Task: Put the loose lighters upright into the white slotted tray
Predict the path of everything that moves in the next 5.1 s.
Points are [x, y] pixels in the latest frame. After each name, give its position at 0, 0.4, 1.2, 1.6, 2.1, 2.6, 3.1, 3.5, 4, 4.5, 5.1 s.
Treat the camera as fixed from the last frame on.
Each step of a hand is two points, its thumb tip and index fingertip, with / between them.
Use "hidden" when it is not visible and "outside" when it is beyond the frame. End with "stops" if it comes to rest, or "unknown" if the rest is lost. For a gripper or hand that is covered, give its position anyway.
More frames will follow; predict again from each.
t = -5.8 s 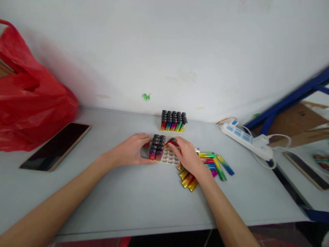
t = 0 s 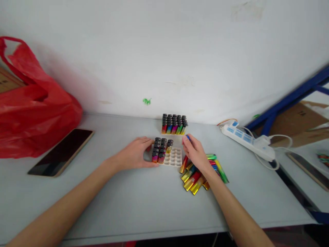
blue and gold lighter: [188, 139] [191, 148] [185, 147] [177, 149] [172, 151] [172, 151] [170, 151] stops
green and gold lighter: [211, 157] [211, 157] [211, 157] [211, 157] [211, 157] [211, 157] [211, 157] [211, 157] [211, 157] [210, 144] [201, 140]
right hand: [182, 136]/[183, 145] [183, 143]/[189, 154] [180, 145]/[179, 149] [179, 147]/[180, 153] [171, 153]/[171, 156] [171, 153]/[171, 154] [170, 151]/[172, 149] [208, 135]/[212, 154] [212, 157]/[209, 152] [210, 144]/[212, 140] [194, 136]/[195, 145]

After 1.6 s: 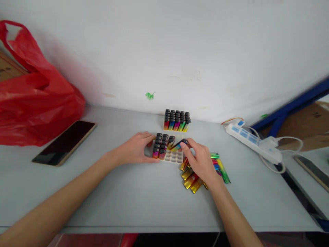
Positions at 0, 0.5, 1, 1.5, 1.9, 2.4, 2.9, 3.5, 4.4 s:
blue and gold lighter: [178, 145] [173, 147] [173, 148] [171, 148] stops
green and gold lighter: [214, 156] [214, 156] [214, 156] [214, 156] [214, 156] [214, 156] [214, 142] [205, 137] [197, 146]
right hand: [181, 144]/[181, 150] [172, 150]/[173, 152] [172, 150]/[172, 150] [171, 147]/[174, 145] [212, 132]/[214, 152] [215, 156]/[211, 150] [214, 142]/[215, 139] [197, 133]/[197, 143] [188, 141]/[192, 151]

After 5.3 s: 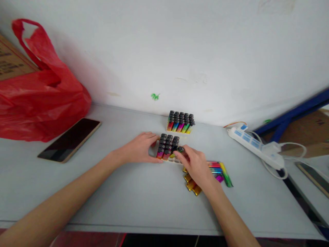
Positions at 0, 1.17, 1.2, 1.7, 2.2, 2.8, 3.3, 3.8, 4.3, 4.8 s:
green and gold lighter: [226, 174] [226, 174] [227, 173] [236, 171] [223, 139] [195, 145] [195, 147] [192, 144] [178, 155] [174, 155]
right hand: [174, 151]/[178, 156] [228, 166]/[227, 164] [230, 166]/[228, 164] [238, 172]/[237, 173] [225, 130]/[223, 138] [185, 139]/[195, 153] [186, 141]/[193, 154] [186, 142]/[184, 146] [176, 154]/[183, 161] [172, 158]/[179, 164]

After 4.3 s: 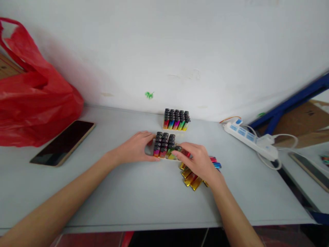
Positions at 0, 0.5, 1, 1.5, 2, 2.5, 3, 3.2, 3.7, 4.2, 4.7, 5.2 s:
red and gold lighter: [212, 159] [212, 159] [212, 159] [212, 159] [209, 155] [193, 123] [191, 140] [191, 140] [191, 138] [183, 140] [179, 141] [176, 140]
right hand: [172, 152]/[180, 158] [168, 156]/[176, 161] [189, 137]/[194, 160] [213, 160]/[210, 155] [211, 155]/[213, 152] [194, 120]/[191, 127] [183, 140]/[188, 149] [181, 137]/[189, 149] [183, 135]/[186, 143] [181, 137]/[184, 145] [178, 140]/[180, 145] [201, 136]/[199, 137]

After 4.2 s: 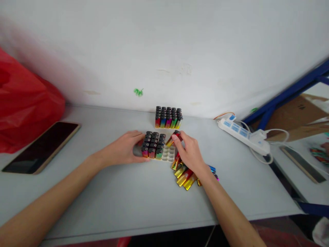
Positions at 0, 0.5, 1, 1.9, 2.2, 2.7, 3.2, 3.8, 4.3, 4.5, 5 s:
blue and gold lighter: [185, 156] [185, 156] [185, 156] [185, 155] [198, 134] [182, 135] [183, 138] [183, 138] [177, 143] [173, 142] [167, 143]
right hand: [172, 136]/[176, 144] [170, 139]/[173, 145] [193, 135]/[191, 135] [188, 155]/[186, 152] [199, 127]/[198, 129] [174, 131]/[182, 143] [175, 133]/[182, 147] [176, 136]/[176, 141] [176, 138]/[176, 143] [172, 140]/[172, 140] [170, 142]/[173, 145]

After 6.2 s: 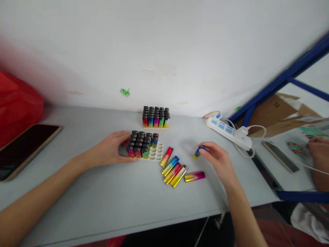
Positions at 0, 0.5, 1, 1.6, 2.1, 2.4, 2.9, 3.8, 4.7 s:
blue and gold lighter: [199, 151] [171, 128] [171, 140] [171, 137] [162, 146] [158, 147] [155, 145] stops
magenta and gold lighter: [195, 176] [195, 176] [195, 176] [195, 176] [195, 176] [195, 176] [195, 176] [193, 179] [199, 187]
right hand: [198, 153]/[198, 150] [170, 124]/[173, 139] [172, 133]/[174, 149] [173, 131]/[168, 143] [162, 141]/[164, 144] [156, 148]/[159, 147] [150, 148]/[157, 150] [184, 178]/[178, 168] [183, 175]/[181, 168]

